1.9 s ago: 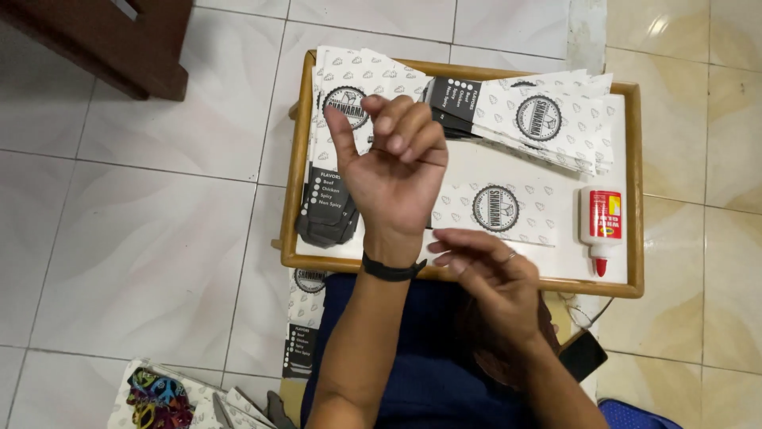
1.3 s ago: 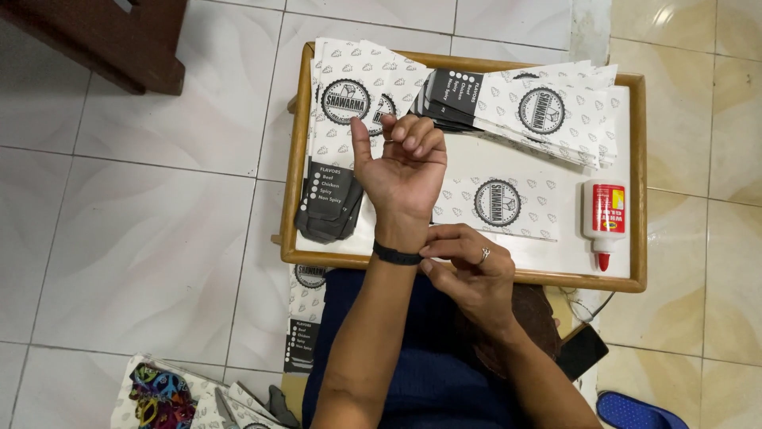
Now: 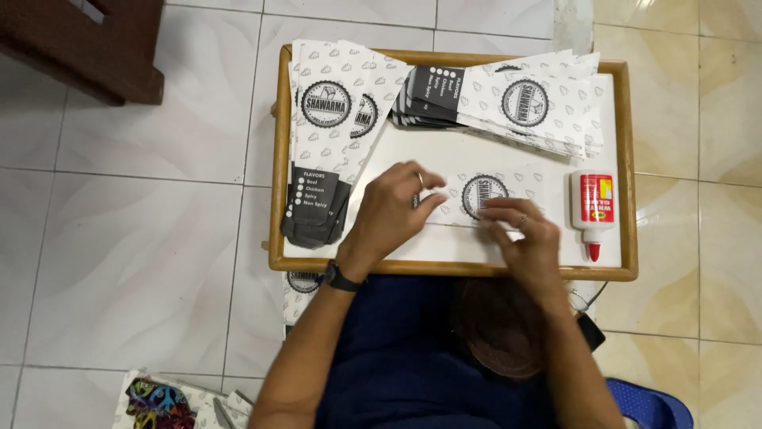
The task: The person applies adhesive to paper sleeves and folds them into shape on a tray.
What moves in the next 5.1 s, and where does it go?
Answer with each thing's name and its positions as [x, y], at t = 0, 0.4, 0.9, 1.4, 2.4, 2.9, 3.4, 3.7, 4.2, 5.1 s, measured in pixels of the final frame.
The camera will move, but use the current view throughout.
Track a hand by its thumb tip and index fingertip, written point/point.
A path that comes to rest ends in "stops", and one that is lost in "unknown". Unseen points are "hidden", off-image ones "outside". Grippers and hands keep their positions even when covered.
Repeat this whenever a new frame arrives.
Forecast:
left hand: [444, 196]/[443, 186] [418, 224]/[413, 219] [412, 229]/[410, 222] [394, 221]/[397, 212] [397, 220]/[402, 216] [402, 221]/[405, 220] [414, 232]/[419, 221] [419, 230]/[419, 219] [452, 212]/[440, 180] [416, 212]/[378, 185]
right hand: [482, 224]/[479, 214] [513, 222]/[512, 216] [509, 218]/[507, 213] [511, 230]/[506, 224] [517, 229]/[513, 224] [509, 228]/[504, 223] [467, 221]/[479, 227] [452, 220]/[460, 196] [455, 221]/[457, 174] [510, 185]/[535, 168]

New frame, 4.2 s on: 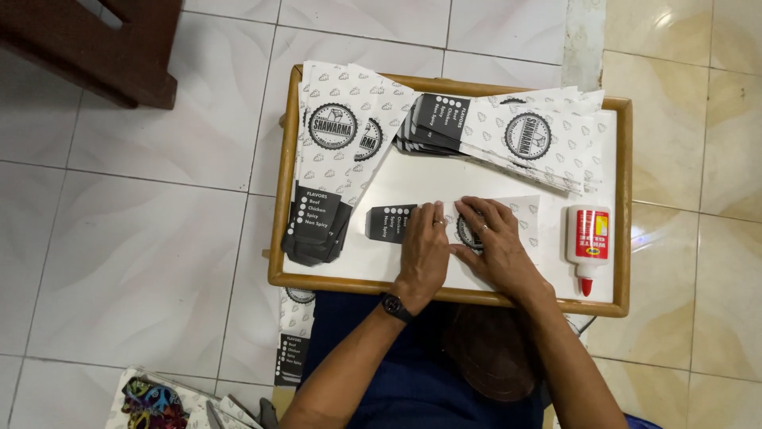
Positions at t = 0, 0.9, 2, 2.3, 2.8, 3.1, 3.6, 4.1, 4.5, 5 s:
white glue bottle with red cap: [588, 242] [588, 242] [590, 240] [609, 253] [578, 257] [593, 260] [587, 261] [451, 254] [425, 248] [474, 287]
left hand: [449, 238]/[439, 206] [413, 237]/[377, 208] [417, 245]/[418, 224] [418, 252]/[417, 234] [417, 219]/[406, 231] [415, 217]/[408, 222] [411, 218]/[414, 214] [413, 213]/[413, 211] [416, 218]/[412, 222] [402, 262]/[410, 252]
right hand: [452, 247]/[456, 202] [507, 217]/[533, 200] [579, 243]/[620, 228] [596, 252]/[608, 249] [565, 259]/[593, 248] [583, 259]/[604, 261] [573, 258]/[606, 256] [442, 257]/[462, 245] [424, 252]/[439, 239] [494, 265]/[472, 240]

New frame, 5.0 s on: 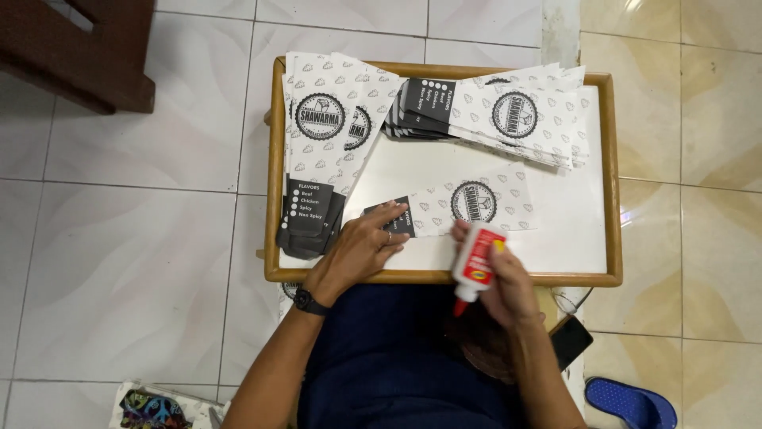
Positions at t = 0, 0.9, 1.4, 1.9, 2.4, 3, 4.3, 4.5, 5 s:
white glue bottle with red cap: [477, 262] [597, 244] [542, 240] [578, 228] [595, 212] [595, 212] [570, 222] [597, 223] [591, 226]
printed shawarma paper sleeve: [454, 209] [453, 213] [463, 206] [462, 201] [391, 169] [323, 149] stops
printed shawarma paper sleeve: [494, 112] [494, 112] [494, 112] [494, 112] [494, 112] [461, 192] [456, 201] stops
left hand: [401, 248]/[409, 238] [399, 259]/[408, 243] [383, 261]/[395, 237] [429, 217]/[411, 188] [333, 214]/[338, 195] [346, 191]/[332, 178] [414, 200]/[414, 198] [415, 196]/[408, 203] [416, 192]/[409, 197]
right hand: [493, 242]/[469, 222] [608, 225]/[605, 235] [547, 224]/[527, 218] [573, 213]/[578, 215] [543, 165]/[546, 142] [482, 223]/[475, 218] [555, 229]/[587, 213] [583, 226]/[603, 223] [580, 228]/[604, 222]

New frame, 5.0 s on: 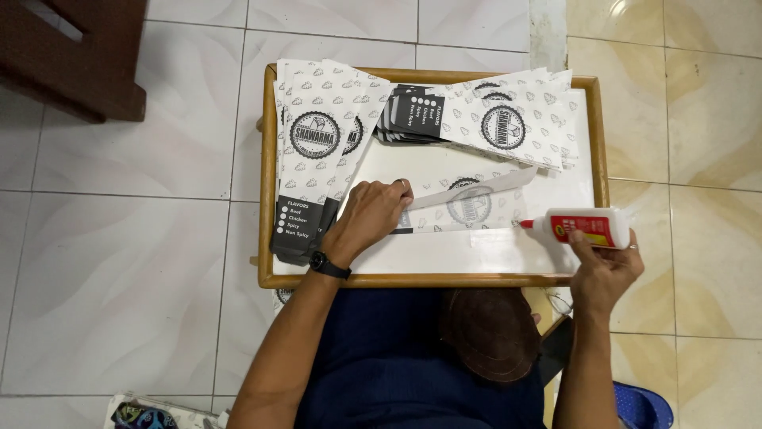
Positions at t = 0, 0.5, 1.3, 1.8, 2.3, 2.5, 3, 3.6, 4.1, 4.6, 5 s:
white glue bottle with red cap: [582, 228] [444, 226] [565, 209] stops
left hand: [410, 197]/[403, 202] [406, 198]/[405, 199] [407, 233]/[410, 219] [389, 232]/[392, 224] [390, 233]/[392, 225] [390, 233]/[392, 225] [390, 229]/[396, 227] [391, 236]/[403, 230] [436, 216]/[439, 197] [388, 220]/[357, 201] [406, 227]/[406, 203]
right hand: [571, 230]/[595, 223] [434, 234]/[449, 219] [580, 192]/[578, 189] [501, 231]/[494, 228] [500, 231]/[497, 228] [499, 231]/[497, 228] [499, 232]/[492, 223] [450, 223]/[468, 221] [450, 229]/[459, 179] [452, 229]/[468, 176] [451, 228]/[463, 185]

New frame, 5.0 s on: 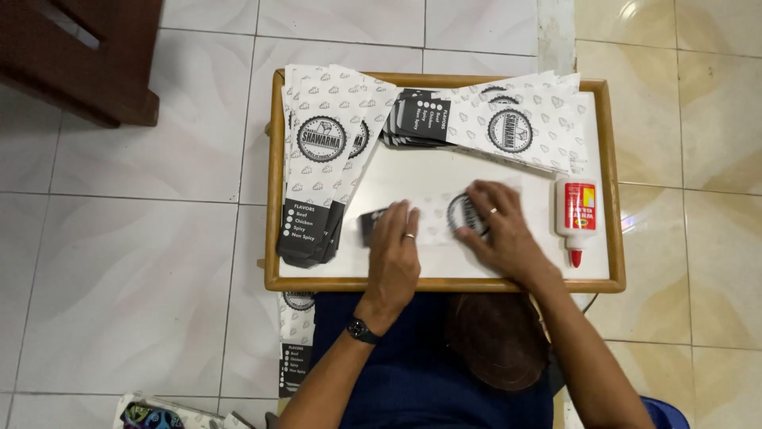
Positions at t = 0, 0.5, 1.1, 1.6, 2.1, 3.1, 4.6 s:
white glue bottle with red cap: [576, 216] [576, 216] [576, 216] [576, 216] [576, 216] [619, 236] [464, 244]
printed shawarma paper sleeve: [448, 219] [441, 225] [441, 224] [434, 222] [301, 132] [316, 164] [316, 164]
printed shawarma paper sleeve: [491, 127] [491, 127] [491, 127] [491, 127] [478, 172] [453, 217] [453, 211]
left hand: [410, 232]/[410, 208] [430, 252]/[409, 205] [425, 247]/[409, 203] [422, 251]/[398, 203] [267, 183]/[265, 166] [406, 231]/[414, 233] [411, 204]/[408, 210]
right hand: [455, 232]/[468, 189] [449, 238]/[483, 183] [469, 294]/[475, 236] [523, 191]/[530, 174] [504, 205]/[485, 191] [618, 238]/[640, 236] [453, 250]/[472, 233]

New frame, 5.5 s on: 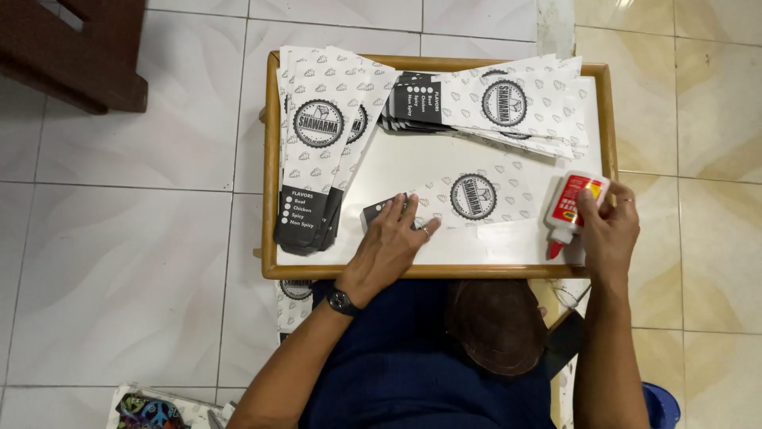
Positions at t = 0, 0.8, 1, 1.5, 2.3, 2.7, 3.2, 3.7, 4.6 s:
white glue bottle with red cap: [575, 207] [579, 203] [579, 203] [579, 203] [579, 203] [579, 203] [578, 206] [617, 215] [558, 232]
printed shawarma paper sleeve: [454, 201] [453, 203] [450, 207] [452, 210] [446, 215] [302, 132] [324, 142] stops
printed shawarma paper sleeve: [483, 102] [483, 102] [483, 102] [483, 102] [487, 130] [457, 198] [447, 222] [451, 209] [452, 208]
left hand: [408, 231]/[438, 218] [410, 267]/[405, 231] [408, 258]/[385, 246] [428, 233]/[410, 211] [421, 239]/[408, 214] [275, 175]/[270, 128] [409, 221]/[407, 209] [432, 235]/[427, 225] [426, 195]/[415, 203]
right hand: [585, 191]/[597, 187] [510, 246]/[533, 205] [507, 246]/[530, 207] [530, 200]/[541, 203] [508, 154]/[502, 144] [475, 216]/[468, 210] [568, 212]/[605, 187] [613, 215]/[640, 209] [552, 236]/[574, 229]

